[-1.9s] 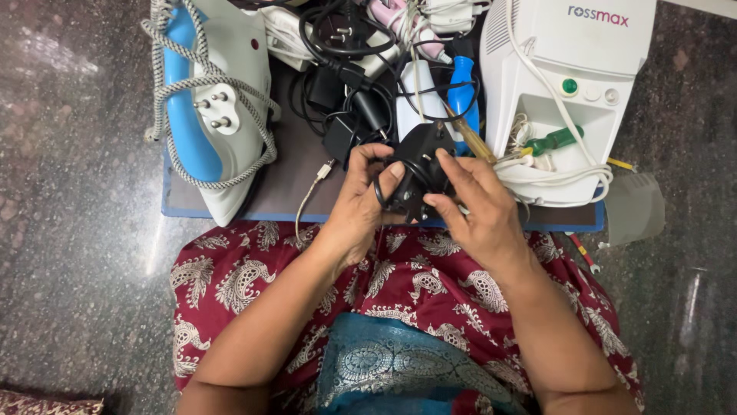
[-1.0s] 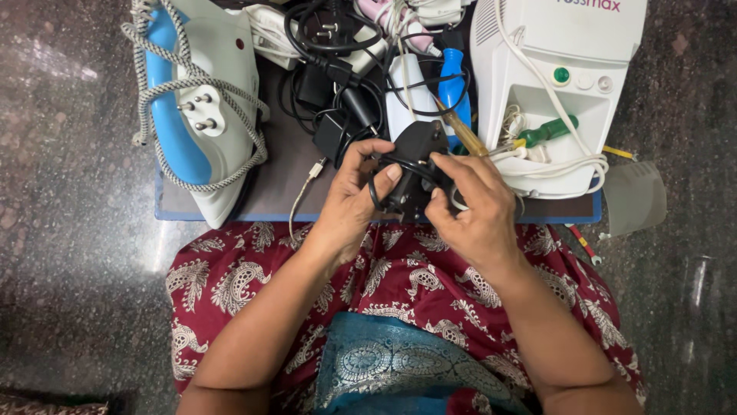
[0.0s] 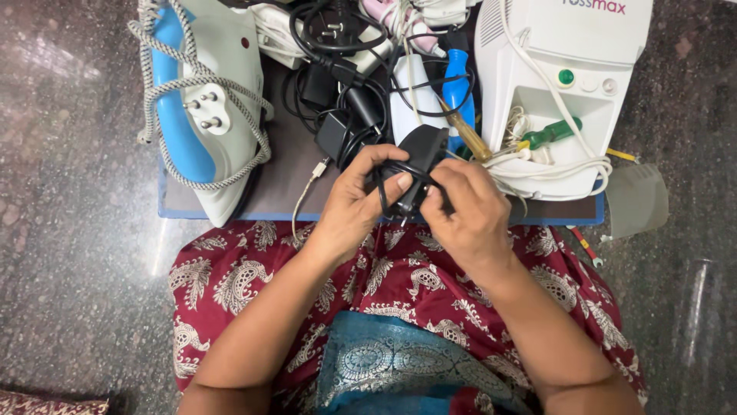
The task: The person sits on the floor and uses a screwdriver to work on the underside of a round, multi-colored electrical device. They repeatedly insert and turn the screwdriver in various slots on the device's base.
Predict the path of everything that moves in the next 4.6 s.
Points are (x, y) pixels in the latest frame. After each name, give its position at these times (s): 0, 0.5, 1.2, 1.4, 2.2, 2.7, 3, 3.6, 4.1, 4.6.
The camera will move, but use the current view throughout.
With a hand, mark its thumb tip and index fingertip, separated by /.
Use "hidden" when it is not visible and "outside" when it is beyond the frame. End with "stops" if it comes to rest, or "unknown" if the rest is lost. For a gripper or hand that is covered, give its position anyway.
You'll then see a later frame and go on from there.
black power adapter with wrapped cord and sticker: (415, 169) (369, 150) (284, 140) (281, 136) (282, 158) stops
coiled black power cord with three-pin plug: (334, 28) (334, 28) (334, 28) (334, 28) (334, 28) (334, 28) (334, 28) (353, 37) (379, 131) (370, 103)
small black charger with thin cable: hidden hidden (374, 170) (374, 170) (354, 190) (366, 192) stops
left hand: (406, 179)/(406, 158) (361, 184)/(348, 135) (306, 171)/(296, 142) (303, 164)/(292, 135) (355, 167)/(328, 128) (377, 140)/(351, 89) (343, 63)/(311, 47) (314, 38)/outside (326, 100)/(340, 59) (267, 3)/(275, 1)
right hand: (434, 187)/(437, 170) (474, 186)/(494, 137) (442, 188)/(441, 166) (442, 185)/(440, 162) (368, 217)/(365, 174) (400, 204)/(393, 182) (419, 203)/(412, 183) (437, 198)/(432, 178) (444, 194)/(439, 174) (477, 177)/(475, 159)

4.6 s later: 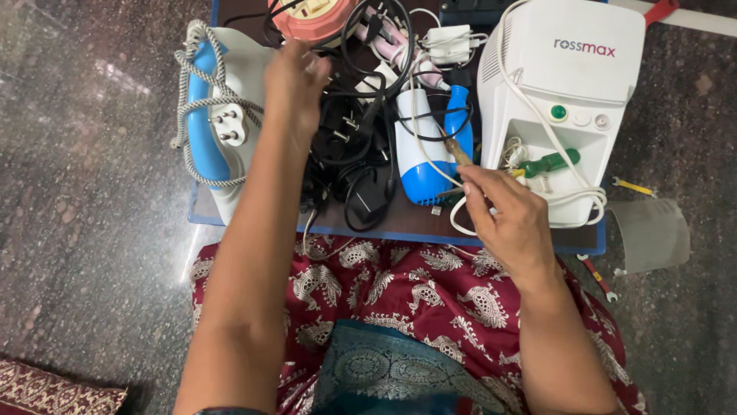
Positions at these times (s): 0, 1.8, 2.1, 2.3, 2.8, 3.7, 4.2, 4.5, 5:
round pink and cream extension reel: (313, 14) hidden outside (246, 23) (302, 77) (368, 118) (384, 133) (387, 141) (403, 152)
amber-handled screwdriver: (456, 152) (456, 152) (456, 152) (456, 152) (456, 152) (642, 142) (470, 197) (435, 175) (469, 125)
right hand: (468, 183)/(466, 166) (487, 164)/(485, 148) (500, 154)/(498, 137) (544, 143)/(545, 126) (511, 170)/(510, 159) (663, 173)/(651, 157) (484, 211)/(494, 193) (446, 181)/(451, 160) (501, 151)/(498, 136)

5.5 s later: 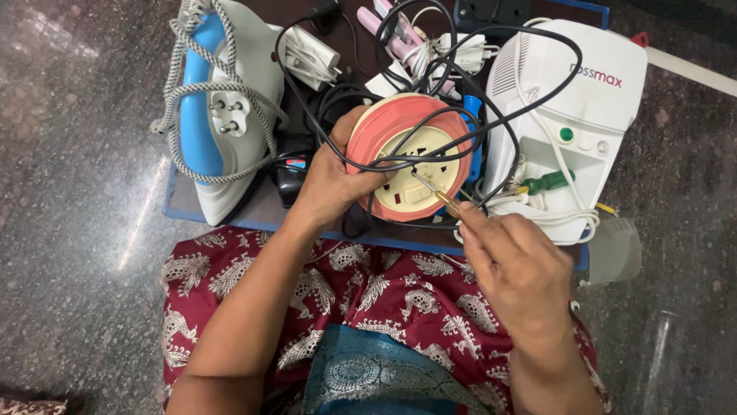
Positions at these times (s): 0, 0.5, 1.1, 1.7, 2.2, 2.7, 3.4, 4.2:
round pink and cream extension reel: (409, 157) (413, 150) (400, 140) (396, 137) (402, 135) (403, 136) (353, 104) (385, 138)
amber-handled screwdriver: (451, 206) (450, 206) (447, 202) (433, 214) (415, 204) (422, 204) (626, 192) (564, 233)
left hand: (393, 172)/(378, 111) (400, 185)/(374, 112) (395, 177)/(363, 107) (373, 138)/(363, 94) (401, 171)/(368, 105) (405, 174)/(371, 108) (292, 103)/(327, 91) (325, 123)/(345, 103)
right hand: (462, 230)/(464, 204) (459, 220)/(465, 198) (441, 209)/(441, 187) (434, 234)/(440, 211) (425, 246)/(418, 219) (425, 229)/(432, 208) (638, 231)/(613, 224) (539, 238)/(548, 206)

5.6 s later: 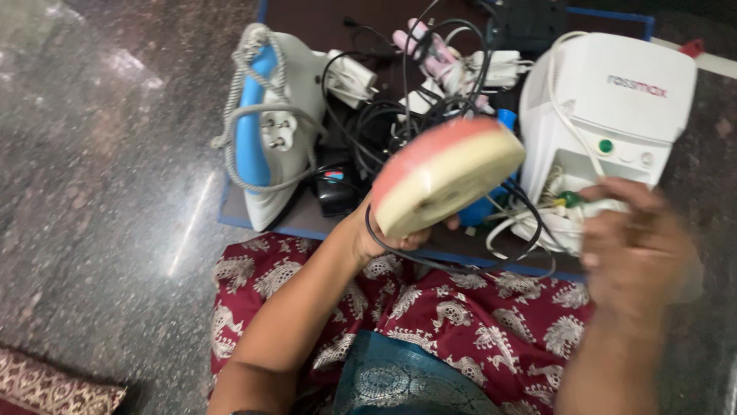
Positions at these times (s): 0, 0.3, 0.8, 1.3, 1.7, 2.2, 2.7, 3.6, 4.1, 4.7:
round pink and cream extension reel: (447, 175) (469, 230) (475, 188) (451, 173) (438, 172) (441, 179) (442, 180) (444, 179) (446, 170) (444, 164)
amber-handled screwdriver: hidden (558, 223) (555, 179) (546, 185) (538, 190) (522, 204) (516, 207) (532, 201) (533, 202) (519, 189)
left hand: (424, 185)/(456, 187) (429, 187)/(450, 196) (421, 187)/(410, 128) (429, 186)/(414, 134) (416, 173)/(403, 135) (419, 174)/(405, 139) (409, 166)/(410, 138) (431, 186)/(412, 137) (434, 200)/(416, 142) (434, 196)/(409, 137)
right hand: (596, 211)/(611, 185) (515, 232)/(532, 179) (526, 180)/(510, 183) (504, 180)/(498, 166) (532, 201)/(546, 170) (518, 214)/(530, 184) (513, 216)/(523, 188) (530, 214)/(539, 181) (543, 216)/(542, 193) (534, 190)/(517, 189)

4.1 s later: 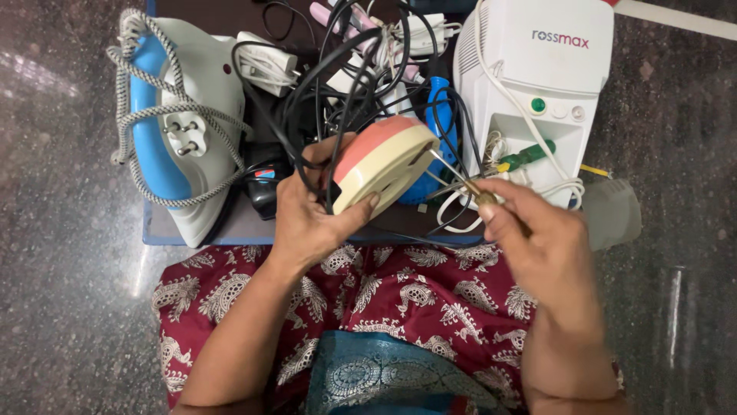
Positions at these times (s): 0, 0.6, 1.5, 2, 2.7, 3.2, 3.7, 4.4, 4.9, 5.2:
round pink and cream extension reel: (383, 166) (380, 160) (371, 156) (367, 163) (381, 164) (383, 153) (388, 156) (396, 153) (395, 156) (392, 157)
amber-handled screwdriver: (474, 190) (461, 177) (449, 186) (453, 188) (457, 207) (461, 198) (482, 214) (478, 194) (521, 189) (485, 193)
left hand: (374, 199)/(347, 139) (374, 196)/(339, 134) (368, 195)/(331, 132) (359, 203)/(321, 140) (370, 203)/(335, 140) (378, 202)/(352, 137) (381, 201)/(361, 135) (386, 200)/(368, 131) (382, 192)/(360, 124) (380, 197)/(361, 125)
right hand: (485, 204)/(482, 179) (474, 177)/(458, 177) (449, 177)/(435, 173) (446, 194)/(458, 168) (446, 203)/(457, 193) (460, 212)/(466, 192) (492, 200)/(469, 204) (481, 207)/(498, 193) (514, 202)/(525, 174) (484, 204)/(493, 175)

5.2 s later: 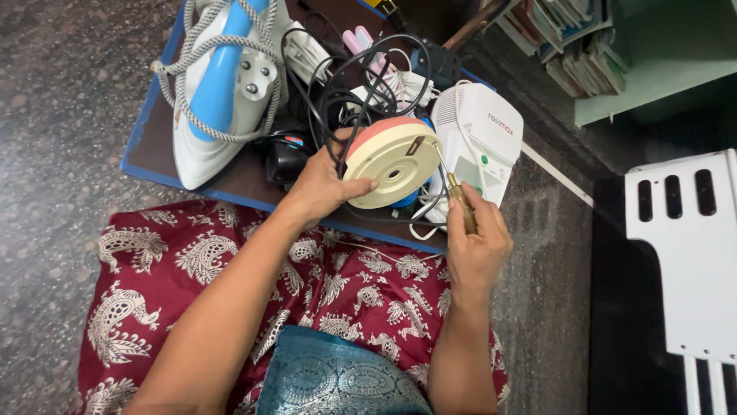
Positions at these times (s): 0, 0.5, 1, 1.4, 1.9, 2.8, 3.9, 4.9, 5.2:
amber-handled screwdriver: (458, 196) (456, 190) (446, 184) (450, 187) (425, 220) (396, 202) (399, 205) stops
right hand: (456, 203)/(466, 185) (456, 194)/(464, 178) (455, 190)/(453, 192) (448, 192)/(455, 186) (420, 226)/(431, 203) (400, 211)/(404, 198) (399, 213)/(410, 200) stops

